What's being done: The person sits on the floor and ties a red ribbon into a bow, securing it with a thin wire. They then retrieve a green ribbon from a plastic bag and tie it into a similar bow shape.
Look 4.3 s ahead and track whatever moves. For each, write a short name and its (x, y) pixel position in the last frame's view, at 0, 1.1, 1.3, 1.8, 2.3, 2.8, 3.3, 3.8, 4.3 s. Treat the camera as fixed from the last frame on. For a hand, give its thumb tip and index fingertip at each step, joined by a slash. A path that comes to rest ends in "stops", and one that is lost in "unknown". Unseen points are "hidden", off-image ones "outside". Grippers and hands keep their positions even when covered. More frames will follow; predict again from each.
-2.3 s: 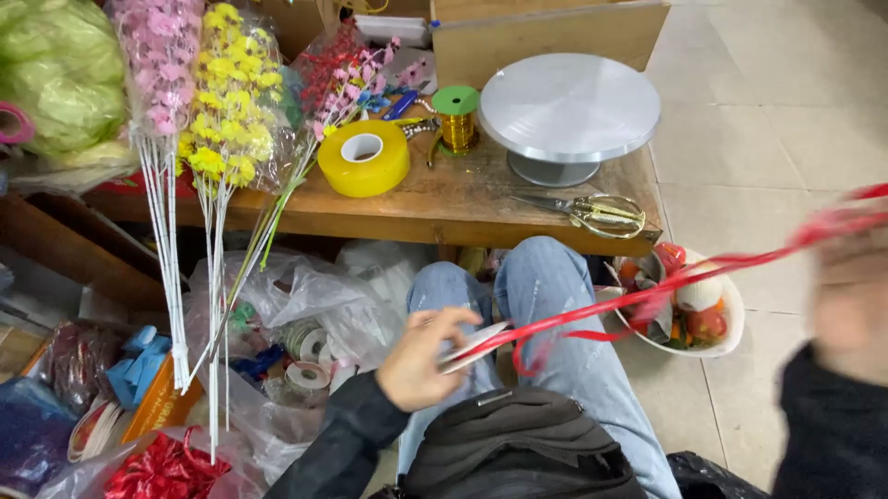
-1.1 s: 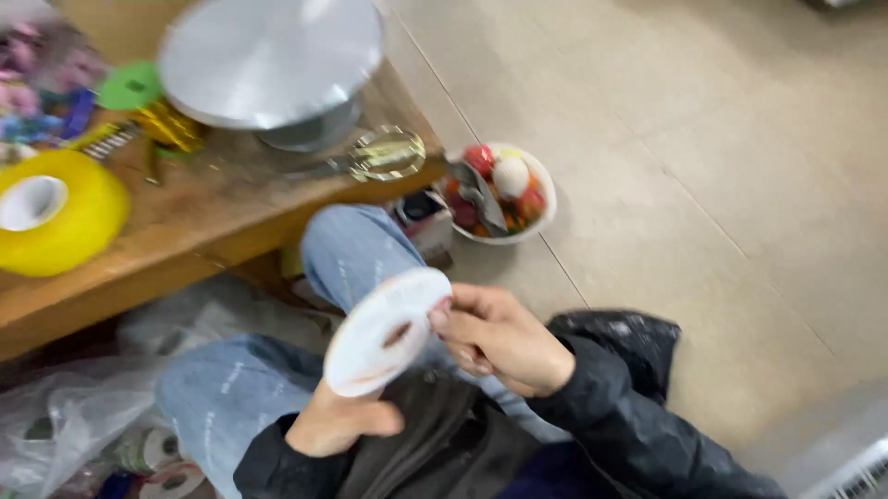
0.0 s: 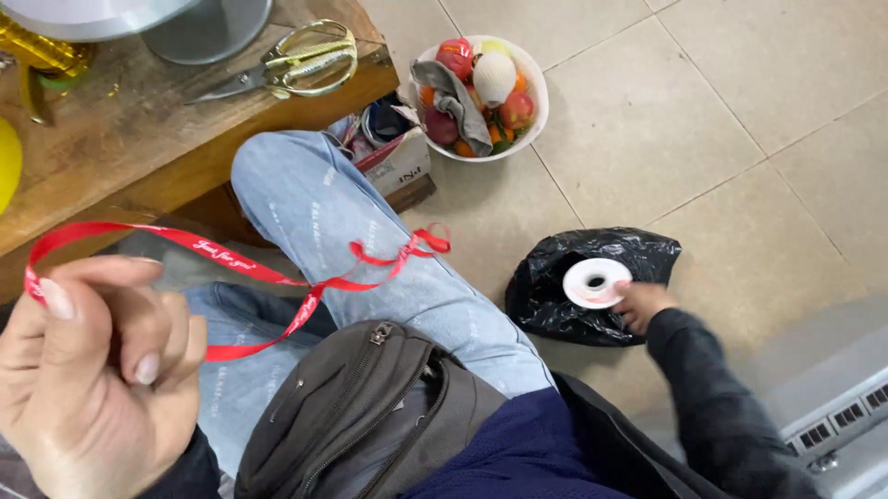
red printed ribbon: (257, 270) (265, 329) (244, 294) (123, 295) outside (97, 291) (92, 255) (201, 189) (179, 278)
white ribbon spool: (597, 283) (508, 318) hidden hidden hidden hidden hidden hidden hidden
left hand: (63, 289)/(151, 269) (122, 460)/(175, 448) outside/(11, 458) outside outside outside (135, 338)/(76, 270) (138, 322)/(150, 284) (133, 334)/(109, 290)
right hand: (615, 282)/(617, 306) (421, 221)/(413, 211) (457, 176)/(460, 192) (441, 76)/(420, 77) (201, 198)/(175, 179) (261, 197)/(289, 215) (139, 200)/(152, 238) (271, 183)/(246, 190) (253, 244)/(247, 263)

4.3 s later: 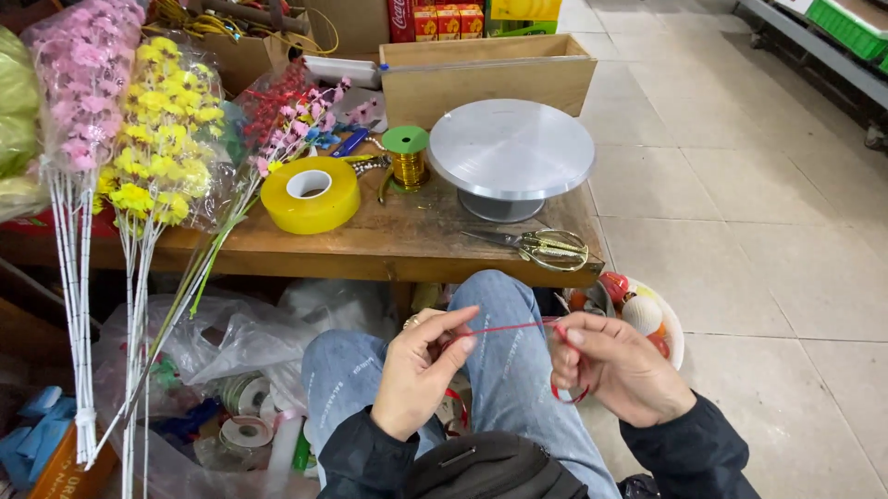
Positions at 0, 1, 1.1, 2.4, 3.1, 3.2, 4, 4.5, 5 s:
red printed ribbon: (516, 327) (514, 306) (512, 304) (509, 329) (565, 296) (595, 287) (493, 386) (484, 410) (461, 427)
left hand: (471, 341)/(476, 312) (507, 328)/(512, 317) (513, 327)/(510, 317) (507, 342)/(501, 348) (465, 348)/(477, 336) (452, 357)/(465, 347) (432, 263)/(411, 275) (477, 341)/(489, 352) (423, 360)/(436, 340)
right hand: (567, 333)/(559, 341) (520, 289)/(526, 273) (517, 291)/(523, 275) (515, 335)/(508, 338) (586, 282)/(582, 289) (629, 269)/(627, 273) (499, 429)/(501, 430) (466, 436)/(473, 442) (461, 444)/(480, 443)

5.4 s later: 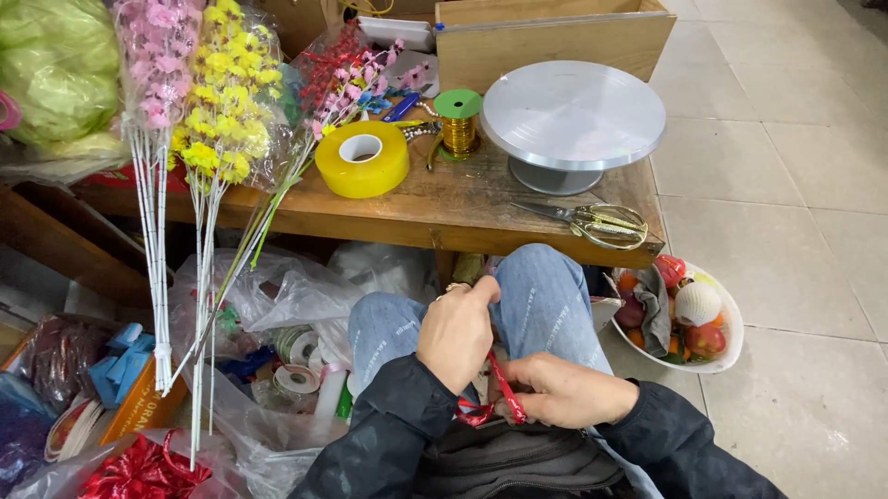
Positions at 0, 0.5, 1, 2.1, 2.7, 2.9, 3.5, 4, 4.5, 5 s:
red printed ribbon: (499, 392) (513, 345) (537, 337) (525, 342) (529, 343) (537, 340) (539, 343) (524, 345) stops
left hand: (476, 307)/(493, 305) (477, 292)/(493, 276) (496, 325)/(497, 301) (514, 349)/(510, 310) (513, 351)/(511, 309) (507, 340)/(499, 302) (504, 342)/(495, 307) (516, 354)/(512, 311) (511, 353)/(510, 309) (517, 356)/(516, 310)
right hand: (499, 404)/(509, 412) (526, 348)/(529, 358) (538, 322)/(536, 325) (520, 333)/(519, 333) (526, 333)/(523, 335) (537, 325)/(531, 323) (544, 329)/(544, 328) (518, 338)/(517, 338) stops

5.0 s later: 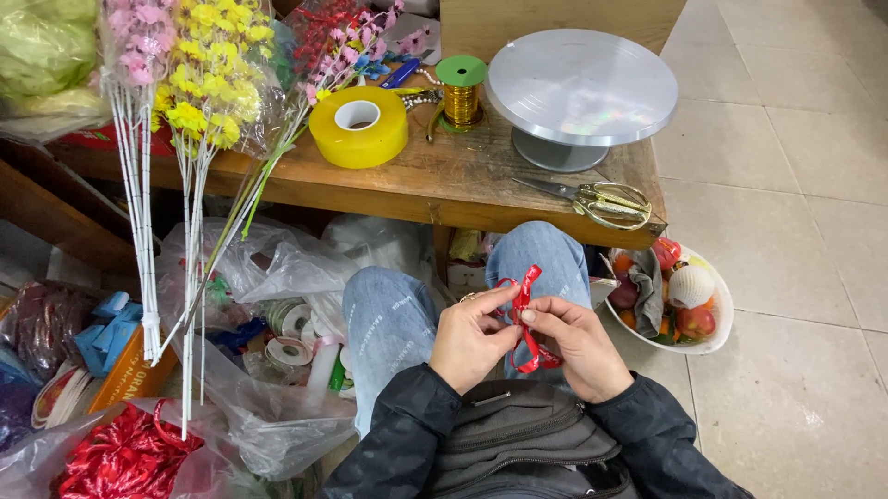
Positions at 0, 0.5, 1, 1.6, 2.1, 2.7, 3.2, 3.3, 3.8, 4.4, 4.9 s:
red printed ribbon: (526, 319) (534, 319) (535, 318) (536, 319) (536, 318) (561, 325) (594, 291) (587, 299) (551, 306) (550, 309) (576, 288)
left hand: (518, 333)/(518, 286) (538, 334)/(527, 284) (537, 336)/(526, 284) (535, 336)/(524, 285) (534, 337)/(523, 282) (535, 300)/(555, 281) (503, 307)/(521, 297) (509, 313)/(524, 286) (523, 325)/(526, 277) (527, 323)/(531, 278) (502, 296)/(504, 273)
right hand: (523, 313)/(522, 314) (530, 309)/(524, 308) (533, 312)/(524, 309) (526, 312)/(523, 310) (529, 309)/(525, 296) (597, 311)/(578, 306) (603, 299)/(597, 295) (578, 308)/(579, 297) (537, 308)/(530, 302) (530, 303)/(523, 298) (564, 276)/(567, 267)

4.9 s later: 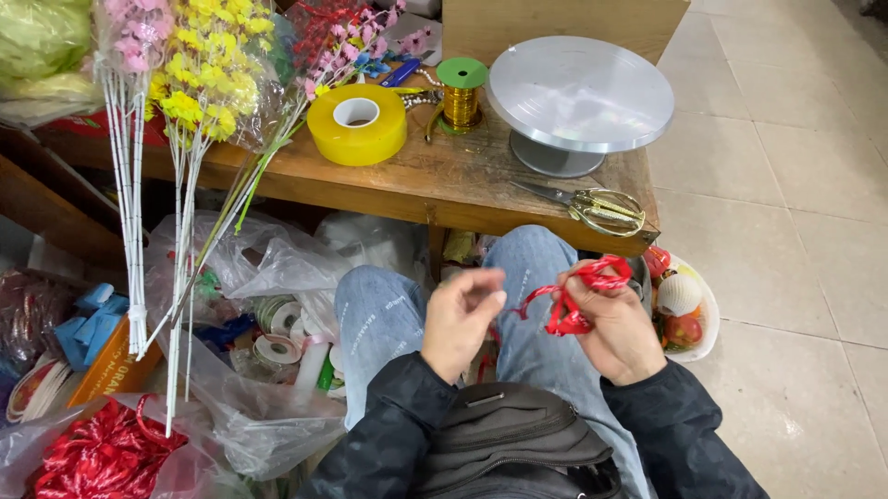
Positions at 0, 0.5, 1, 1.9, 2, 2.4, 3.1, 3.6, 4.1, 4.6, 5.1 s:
red printed ribbon: (580, 294) (574, 297) (587, 306) (600, 330) (600, 328) (575, 333) (555, 338) stops
left hand: (507, 299)/(508, 277) (496, 287)/(523, 296) (503, 312)/(500, 307) (481, 299)/(455, 310) (488, 299)/(461, 304) (513, 311)/(507, 294) (534, 347)/(530, 302) (537, 345)/(533, 297) (538, 347)/(536, 297) (540, 351)/(537, 298) (537, 357)/(541, 301)
right hand: (569, 281)/(572, 273) (571, 286)/(577, 278) (591, 295)/(597, 288) (595, 321)/(601, 318) (587, 321)/(591, 318) (555, 324)/(554, 315) (536, 330)/(530, 323) (534, 321)/(530, 321) (535, 320)/(531, 318) (538, 320)/(531, 313) (532, 331)/(531, 321)

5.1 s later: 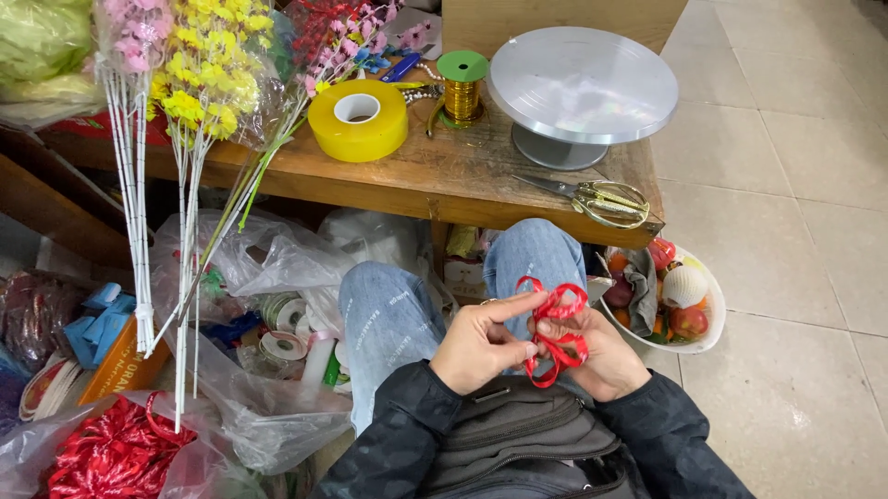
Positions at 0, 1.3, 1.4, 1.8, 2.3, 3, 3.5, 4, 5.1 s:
red printed ribbon: (556, 330) (573, 311) (571, 313) (560, 319) (560, 305) (617, 277) (588, 286) (606, 281) (557, 301)
left hand: (538, 351)/(542, 295) (524, 319)/(534, 278) (528, 322)/(537, 279) (537, 322)/(542, 275) (536, 313)/(550, 266) (490, 324)/(497, 293) (508, 293)/(511, 263) (516, 301)/(516, 288) (541, 310)/(537, 296)
right hand: (534, 325)/(533, 316) (548, 310)/(547, 299) (545, 312)/(545, 302) (533, 310)/(530, 301) (539, 303)/(537, 287) (612, 263)/(615, 253) (580, 276)/(584, 269) (590, 270)/(595, 263) (533, 304)/(525, 290)

